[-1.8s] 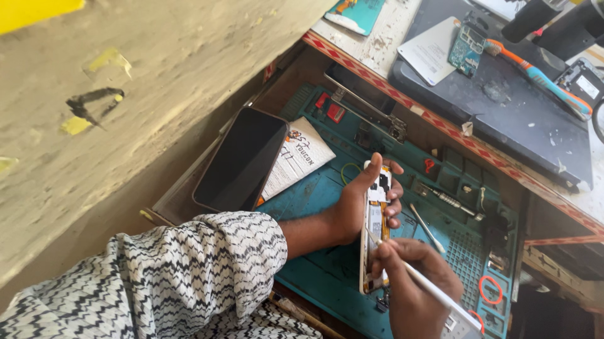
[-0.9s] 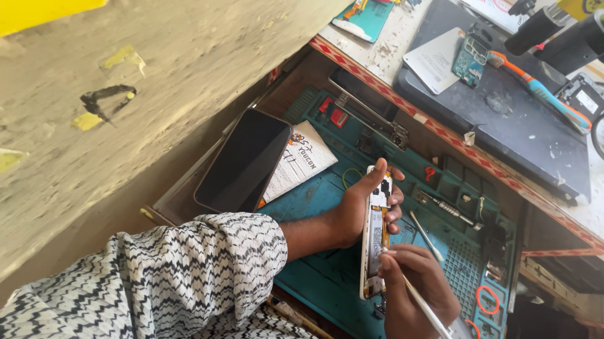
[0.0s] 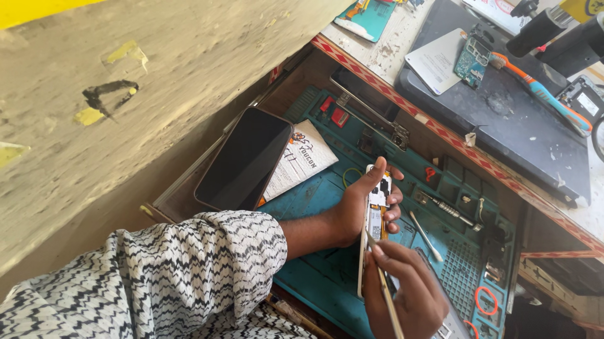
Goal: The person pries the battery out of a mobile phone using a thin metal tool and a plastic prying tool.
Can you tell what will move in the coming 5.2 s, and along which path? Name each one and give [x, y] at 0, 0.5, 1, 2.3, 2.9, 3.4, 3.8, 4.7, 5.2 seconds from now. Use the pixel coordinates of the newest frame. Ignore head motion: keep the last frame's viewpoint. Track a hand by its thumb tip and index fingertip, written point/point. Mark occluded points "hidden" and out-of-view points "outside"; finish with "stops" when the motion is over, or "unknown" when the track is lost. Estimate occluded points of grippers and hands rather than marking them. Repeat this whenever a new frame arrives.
thin silver metal blade tool: [385, 287] [384, 289] [385, 289] [377, 288] [379, 285] [376, 295] [380, 285] [378, 287] [385, 287]

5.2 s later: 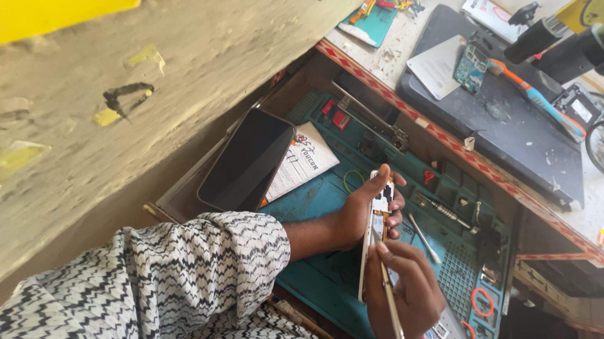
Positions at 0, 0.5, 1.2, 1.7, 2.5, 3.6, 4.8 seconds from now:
opened white phone with exposed battery: [377, 235] [377, 236] [377, 235] [377, 237] [376, 235] [380, 235] [387, 229]
thin silver metal blade tool: [388, 287] [387, 282] [383, 281] [382, 282] [388, 291] [390, 284] [380, 256]
right hand: [370, 248]/[381, 251] [371, 240]/[382, 240] [368, 241]/[379, 242] [367, 245]/[378, 250] [368, 249]/[379, 252] [371, 239]/[381, 243] [370, 233]/[380, 242]

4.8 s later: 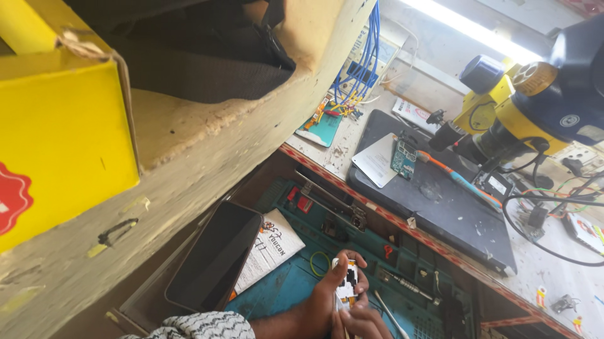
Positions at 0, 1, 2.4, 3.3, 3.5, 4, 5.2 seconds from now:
opened white phone with exposed battery: [344, 309] [346, 304] [338, 311] [336, 312] [337, 313] [333, 315] [331, 325]
thin silver metal blade tool: [346, 334] hidden hidden outside outside outside [393, 312]
left hand: [339, 253]/[361, 265] [340, 253]/[364, 264] [333, 237]/[373, 278] [334, 235]/[369, 274] [335, 235]/[371, 275] [334, 236]/[369, 276] [347, 238]/[372, 285]
right hand: [335, 310]/[345, 319] [337, 310]/[347, 312] [332, 315]/[338, 312] [331, 316]/[338, 316] [333, 314]/[340, 315] [334, 316]/[340, 317] [363, 297]/[356, 294]

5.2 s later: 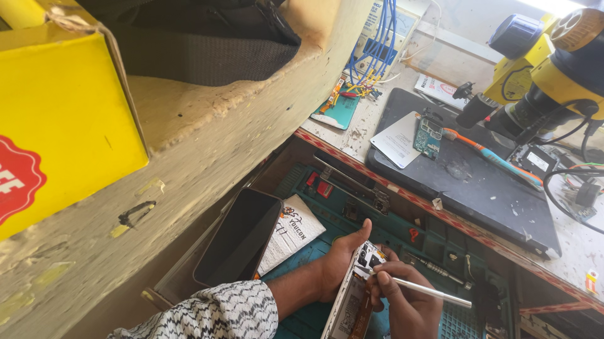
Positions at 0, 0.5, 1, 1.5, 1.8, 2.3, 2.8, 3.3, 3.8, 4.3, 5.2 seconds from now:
thin silver metal blade tool: [415, 287] [413, 285] [408, 284] [407, 281] [406, 282] [404, 282] [410, 277] [411, 275] [414, 274] [412, 273] [410, 276]
left hand: [365, 216]/[393, 261] [364, 216]/[391, 263] [363, 217]/[389, 264] [362, 217]/[386, 264] [362, 217]/[386, 264] [361, 218]/[386, 263] [363, 218]/[387, 264] [364, 218]/[380, 265] [365, 218]/[369, 268] [366, 218]/[380, 263] [367, 221]/[387, 264]
right hand: [384, 273]/[377, 271] [381, 272]/[374, 272] [379, 274]/[372, 275] [378, 272]/[371, 271] [376, 274]/[370, 275] [374, 274]/[369, 274] [381, 268]/[375, 269] [384, 265]/[377, 264] [388, 261]/[379, 262] [386, 261]/[378, 265] [384, 266]/[377, 270]

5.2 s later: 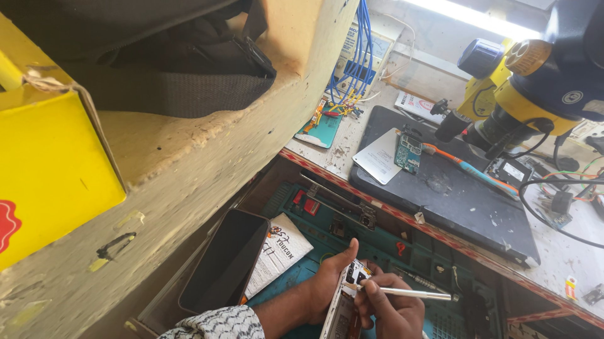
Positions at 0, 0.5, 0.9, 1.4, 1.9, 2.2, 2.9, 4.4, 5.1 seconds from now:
left hand: [352, 238]/[374, 281] [353, 236]/[378, 280] [352, 238]/[378, 282] [355, 237]/[377, 280] [353, 236]/[374, 282] [351, 238]/[377, 281] [351, 236]/[378, 281] [351, 238]/[366, 285] [351, 237]/[360, 288]

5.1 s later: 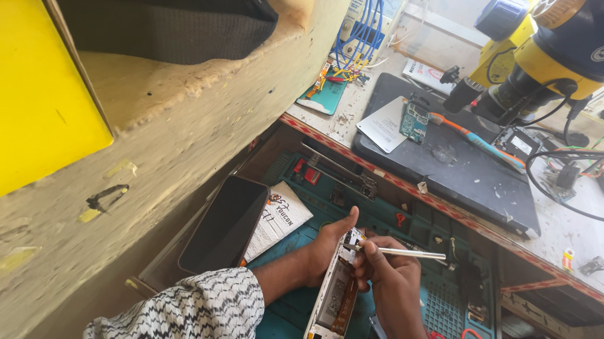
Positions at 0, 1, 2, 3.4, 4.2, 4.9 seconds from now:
thin silver metal blade tool: [394, 251] [381, 226] [388, 231] [343, 269] [352, 267] [345, 282]
left hand: [351, 206]/[359, 255] [347, 205]/[369, 250] [348, 207]/[351, 259] [346, 203]/[380, 236] stops
right hand: [372, 245]/[363, 250] [362, 231]/[355, 236] [372, 233]/[361, 238] [359, 272]/[347, 243] [365, 271]/[354, 238] [360, 280]/[345, 243]

